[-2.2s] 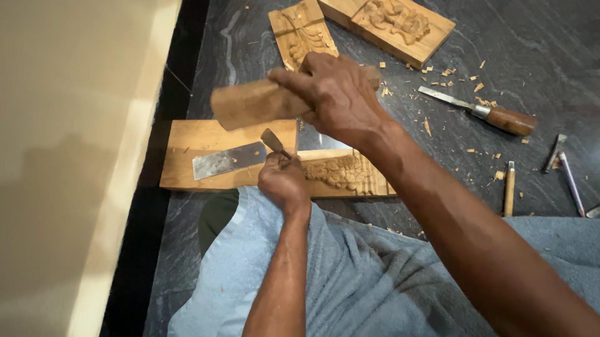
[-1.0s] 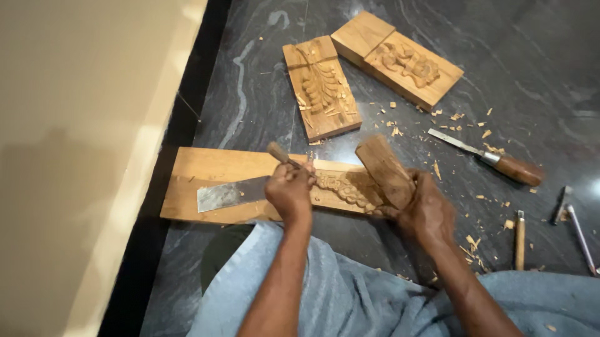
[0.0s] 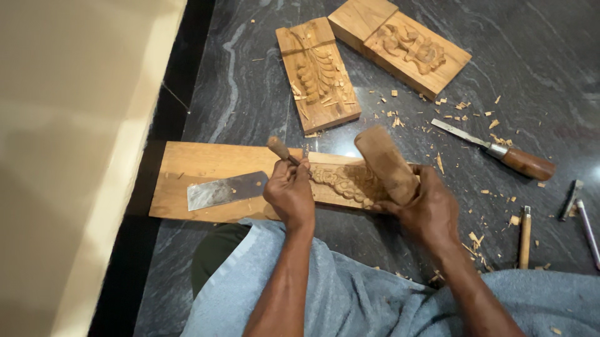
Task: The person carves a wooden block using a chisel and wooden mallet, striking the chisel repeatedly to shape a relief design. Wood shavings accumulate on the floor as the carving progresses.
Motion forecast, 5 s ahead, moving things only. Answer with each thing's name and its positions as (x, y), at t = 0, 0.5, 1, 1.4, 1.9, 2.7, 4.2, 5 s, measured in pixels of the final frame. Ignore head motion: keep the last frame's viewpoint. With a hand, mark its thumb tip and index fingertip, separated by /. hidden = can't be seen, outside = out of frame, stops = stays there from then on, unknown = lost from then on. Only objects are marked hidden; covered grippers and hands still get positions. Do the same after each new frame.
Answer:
wooden mallet: (393, 173) (303, 103) (290, 97) (296, 113) (387, 110) (368, 82) (352, 100) (424, 174)
wooden block with seated figure relief: (349, 183) (361, 185) stops
right hand: (376, 207)/(411, 171) (312, 100)/(291, 80) (300, 97)/(275, 77) (301, 103)/(276, 89) (373, 152)/(403, 90) (357, 129)/(386, 54) (352, 138)/(365, 81) (403, 204)/(433, 169)

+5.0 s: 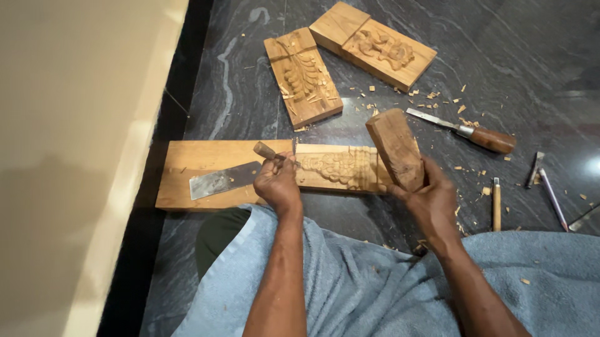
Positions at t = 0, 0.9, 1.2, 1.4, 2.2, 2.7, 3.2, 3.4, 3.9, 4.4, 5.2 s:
wooden mallet: (400, 157) (385, 153) (304, 109) (282, 121) (275, 124) (300, 85) (300, 79) (294, 80) (288, 89) (290, 120) (336, 110)
right hand: (383, 184)/(408, 153) (370, 188)/(399, 149) (317, 139)/(321, 86) (286, 117)/(280, 106) (284, 116)/(268, 105) (320, 107)/(312, 61) (321, 106)/(312, 50) (316, 107)/(305, 53) (307, 105)/(298, 66) (313, 120)/(295, 99) (344, 144)/(355, 88)

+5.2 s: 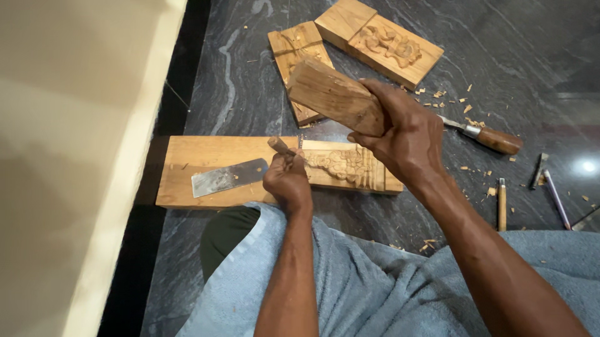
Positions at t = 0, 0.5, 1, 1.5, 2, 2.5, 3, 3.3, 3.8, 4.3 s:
wooden mallet: (352, 105) (307, 132) (370, 125) (364, 158) (439, 158) (443, 171) stops
small wood-handled carving chisel: (290, 154) (293, 159) (258, 152) (279, 133) (402, 178) (373, 177) (351, 177) (386, 188) (437, 179) (411, 192)
wooden block with seated figure relief: (352, 167) (352, 167) (349, 163) (350, 187) (341, 192) (341, 192) (345, 172) (372, 183) (382, 209) (378, 212)
left hand: (299, 153)/(297, 153) (298, 156)/(300, 161) (278, 150)/(270, 145) (291, 133)/(287, 124) (404, 185)/(401, 173) (395, 197)/(399, 186) (308, 190)/(289, 181) (339, 158)/(340, 140) (352, 147)/(390, 151) (363, 148)/(371, 159)
right hand: (352, 141)/(366, 82) (320, 126)/(301, 104) (360, 152)/(384, 122) (364, 183)/(375, 152) (432, 177)/(456, 164) (392, 199)/(393, 173) (354, 201)/(356, 139) (364, 218)/(410, 169) (448, 186)/(432, 186) (410, 202)/(410, 177)

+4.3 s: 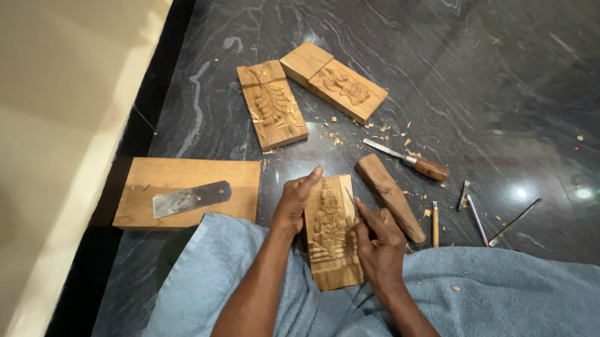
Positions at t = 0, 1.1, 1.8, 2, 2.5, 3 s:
small wood-handled carving chisel: (359, 212) (341, 212) (341, 209) (341, 208) (348, 207) (347, 207)
left hand: (318, 172)/(327, 182) (320, 178)/(327, 182) (322, 180)/(326, 186) (320, 182)/(326, 188) (325, 182)/(328, 189) (327, 182)/(331, 190)
right hand: (359, 221)/(358, 199) (345, 230)/(341, 203) (350, 229)/(342, 208) (351, 226)/(341, 208) (361, 226)/(348, 207) (363, 231)/(350, 208)

